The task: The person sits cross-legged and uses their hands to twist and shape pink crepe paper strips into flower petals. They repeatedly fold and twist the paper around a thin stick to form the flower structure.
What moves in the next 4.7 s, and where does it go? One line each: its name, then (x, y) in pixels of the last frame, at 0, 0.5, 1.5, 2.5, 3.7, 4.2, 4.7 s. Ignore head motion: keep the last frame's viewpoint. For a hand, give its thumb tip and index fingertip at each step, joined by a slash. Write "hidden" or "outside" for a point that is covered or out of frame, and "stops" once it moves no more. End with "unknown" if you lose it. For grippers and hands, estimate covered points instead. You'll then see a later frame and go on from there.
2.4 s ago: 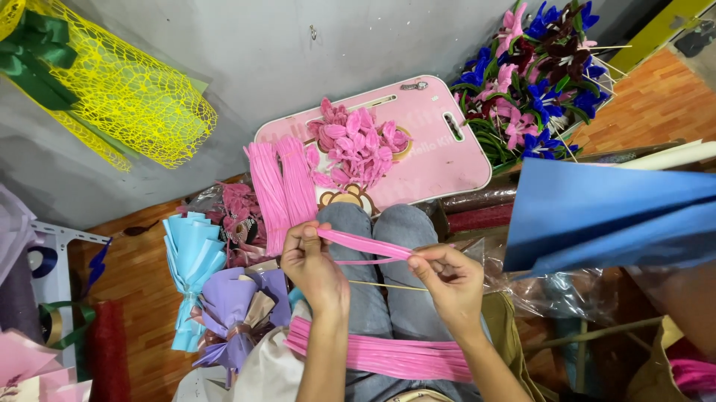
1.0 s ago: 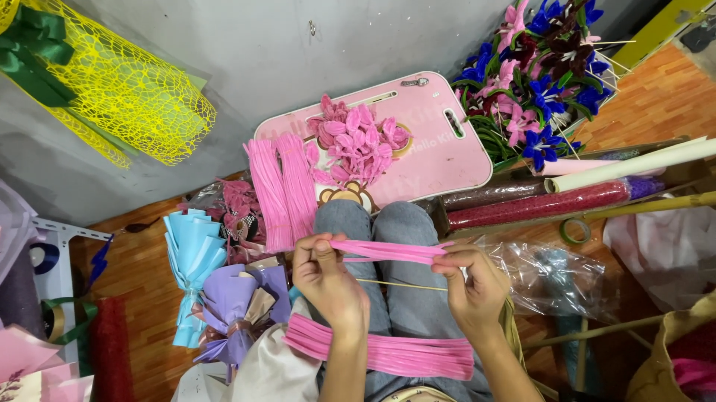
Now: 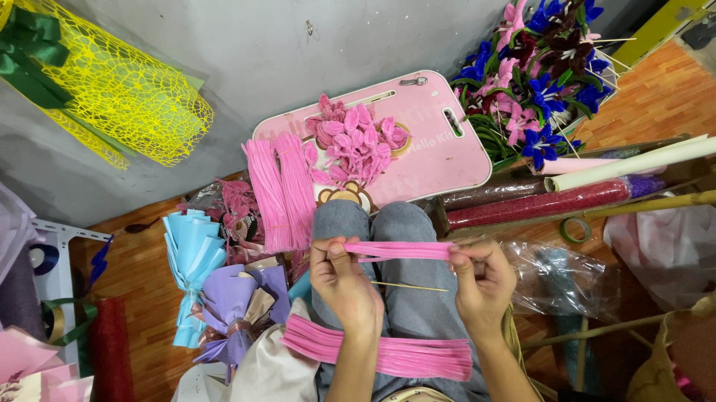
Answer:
small bunch of pink pipe cleaners: (401, 250) (399, 251) (399, 248) (407, 276) (425, 281) (416, 280) (423, 275)
left hand: (333, 243)/(341, 248) (337, 240)/(345, 243) (340, 245)/(350, 248) (396, 218)/(401, 222) (421, 247)/(424, 248) (419, 244)/(413, 250) (416, 235)/(432, 227)
right hand: (456, 254)/(455, 253) (455, 257)/(459, 257) (452, 241)/(464, 238) (418, 288)/(405, 287) (426, 302)/(421, 296) (421, 299)/(410, 294) (420, 294)/(418, 293)

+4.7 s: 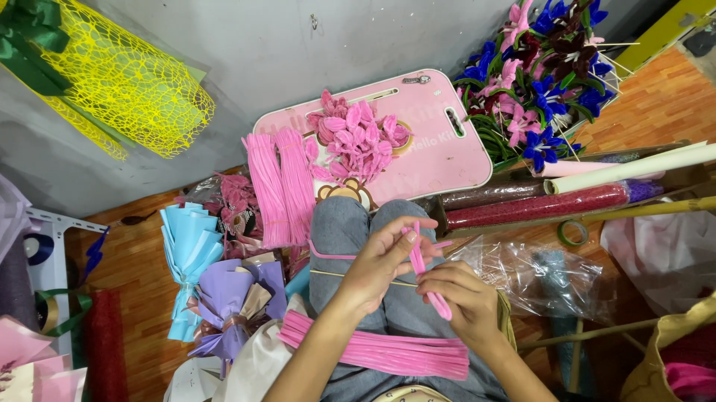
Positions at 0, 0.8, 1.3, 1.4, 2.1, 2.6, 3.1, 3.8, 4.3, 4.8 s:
small bunch of pink pipe cleaners: (424, 275) (435, 262) (434, 259) (435, 260) (438, 273) (432, 272) (451, 261) (460, 259) (467, 264) (455, 269)
left hand: (419, 233)/(434, 226) (449, 266)/(444, 266) (439, 260)/(449, 261) (439, 259)/(450, 263) (387, 265)/(408, 273) (387, 257)/(406, 261) (430, 272)/(444, 251) (439, 268)/(439, 256) (446, 283)/(453, 272) (446, 281)/(460, 272)
right hand: (421, 294)/(418, 292) (435, 270)/(428, 279) (435, 267)/(426, 263) (434, 265)/(427, 265) (451, 292)/(445, 268) (433, 278)/(442, 267) (451, 259)/(461, 264) (458, 258)/(434, 268) (461, 262)/(443, 286) (479, 236)/(460, 275)

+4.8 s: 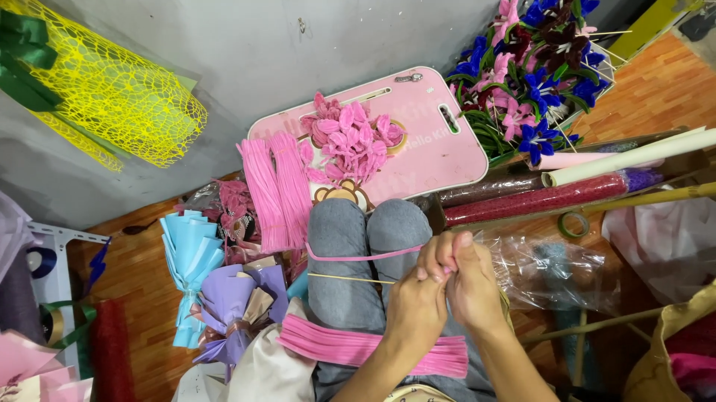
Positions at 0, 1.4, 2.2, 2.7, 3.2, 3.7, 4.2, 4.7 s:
small bunch of pink pipe cleaners: (447, 267) (414, 261) (402, 260) (411, 263) (413, 264) (407, 269) (409, 281) (420, 279)
left hand: (440, 279)/(453, 269) (421, 265)/(420, 265) (393, 262)/(404, 251) (410, 271)/(405, 266) (414, 272)/(409, 262) (419, 275)/(415, 263) (434, 285)/(428, 264) (438, 291)/(423, 268)
right hand: (467, 234)/(451, 273) (433, 247)/(434, 228) (419, 264)/(416, 250) (426, 275)/(422, 267) (424, 278)/(421, 264) (421, 284)/(426, 266) (422, 288)/(418, 274) (434, 286)/(426, 277)

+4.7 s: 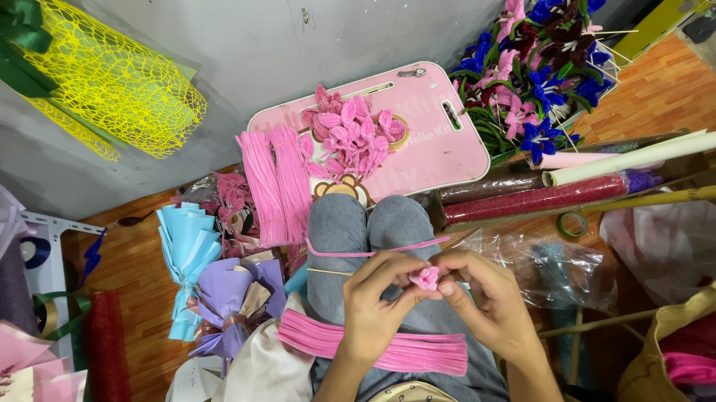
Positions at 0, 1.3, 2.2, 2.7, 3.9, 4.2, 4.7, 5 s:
small bunch of pink pipe cleaners: (425, 278) (421, 268) (410, 278) (397, 255) (329, 239) (386, 261) (367, 287) (346, 297)
single pink pipe cleaner: (374, 254) (374, 254) (374, 254) (374, 254) (391, 222) (390, 253) (382, 272) (390, 277)
left hand: (442, 290)/(428, 267) (415, 260)/(420, 256) (421, 265)/(426, 270) (392, 254)/(404, 238) (327, 244)/(341, 243) (379, 260)/(395, 247) (368, 265)/(384, 272) (342, 277)/(363, 284)
right hand: (439, 285)/(430, 276) (449, 271)/(443, 274) (422, 255)/(406, 257) (407, 242)/(393, 230) (409, 244)/(406, 243) (405, 255)/(398, 252) (418, 284)/(405, 262) (500, 273)/(496, 265)

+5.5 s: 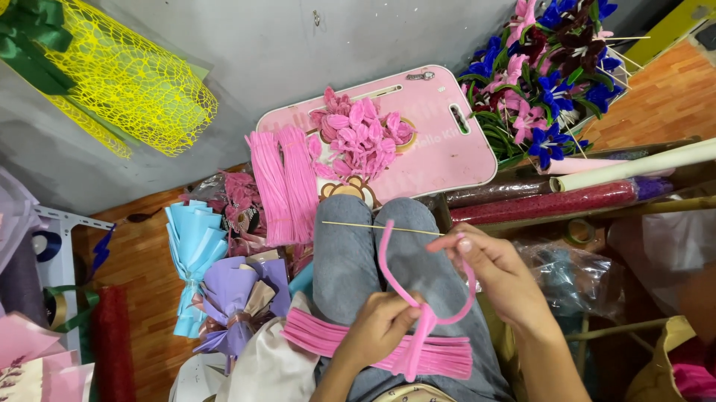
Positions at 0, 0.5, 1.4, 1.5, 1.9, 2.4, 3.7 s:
small bunch of pink pipe cleaners: (418, 337) (388, 295) (401, 343) (403, 346) (429, 375) (425, 371) (432, 348)
single pink pipe cleaner: (427, 316) (384, 273) (405, 314) (407, 316) (439, 342) (437, 340) (441, 317)
thin wooden stick: (384, 228) (385, 227) (381, 305) (387, 306) stops
left hand: (420, 308)/(425, 314) (382, 272)/(390, 293) (406, 314)/(395, 335) (409, 319)/(396, 339) (436, 349)/(438, 346) (434, 342)/(435, 344) (433, 318)/(445, 338)
right hand: (459, 240)/(429, 247) (396, 231)/(397, 243) (393, 320)/(390, 313) (405, 308)/(399, 312) (424, 264)/(401, 280) (419, 272)/(397, 288) (442, 238)/(427, 261)

